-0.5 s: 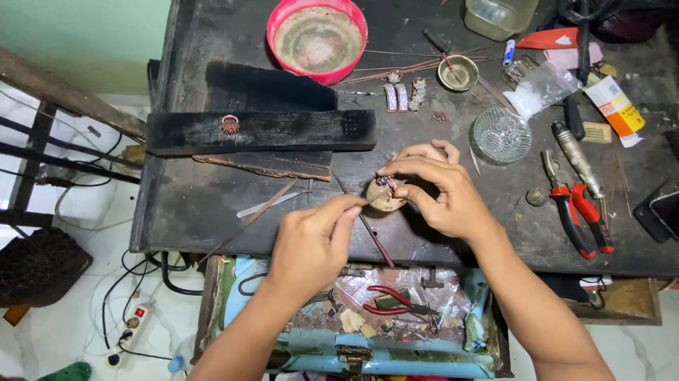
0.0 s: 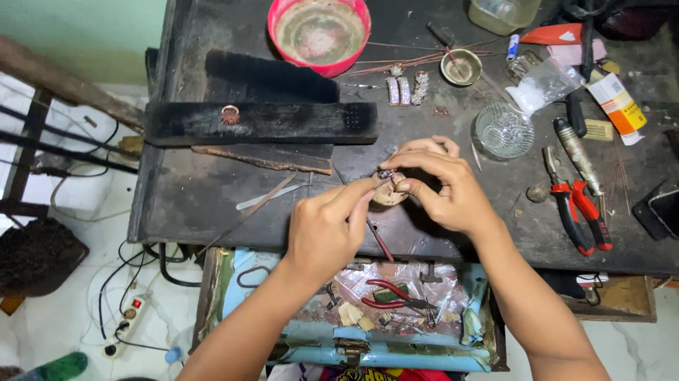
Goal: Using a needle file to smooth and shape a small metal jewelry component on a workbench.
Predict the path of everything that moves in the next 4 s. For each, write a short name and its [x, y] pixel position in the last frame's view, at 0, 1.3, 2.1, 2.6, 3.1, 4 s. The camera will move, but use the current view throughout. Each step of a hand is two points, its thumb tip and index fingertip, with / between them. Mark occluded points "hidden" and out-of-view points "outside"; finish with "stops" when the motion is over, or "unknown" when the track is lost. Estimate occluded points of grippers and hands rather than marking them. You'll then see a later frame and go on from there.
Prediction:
ornate metal ring: [387, 176] [406, 179] [425, 195] [428, 192] [418, 157] [391, 170]
thin needle file: [379, 184] [357, 196] [377, 185] [378, 183] [352, 202] [358, 197]
left hand: [367, 195]/[378, 189] [342, 213]/[354, 209] [367, 227]/[372, 198] [368, 226]/[373, 197] [353, 219]/[351, 189] [334, 222]/[345, 206]
right hand: [393, 183]/[386, 164] [406, 188]/[423, 175] [423, 217]/[439, 191] [428, 208]/[437, 183] [423, 166]/[425, 144] [401, 173]/[401, 164]

